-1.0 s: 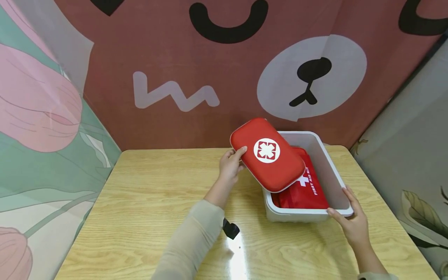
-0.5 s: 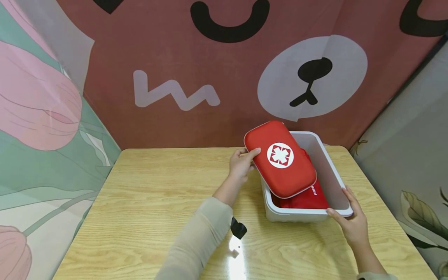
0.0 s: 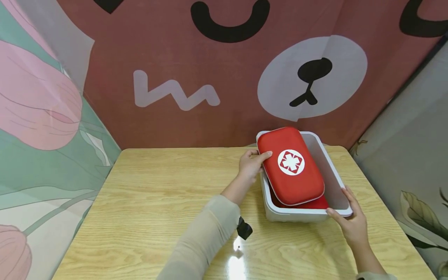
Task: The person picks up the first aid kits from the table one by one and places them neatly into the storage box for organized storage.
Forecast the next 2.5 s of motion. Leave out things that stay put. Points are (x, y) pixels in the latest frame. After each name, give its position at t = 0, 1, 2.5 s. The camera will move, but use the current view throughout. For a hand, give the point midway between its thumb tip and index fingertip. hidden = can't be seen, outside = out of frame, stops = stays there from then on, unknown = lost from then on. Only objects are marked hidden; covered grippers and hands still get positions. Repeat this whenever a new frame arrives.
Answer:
red hard-shell first aid case with round white logo: (291, 166) (303, 172) (304, 174)
left hand: (269, 153) (285, 157) (287, 165)

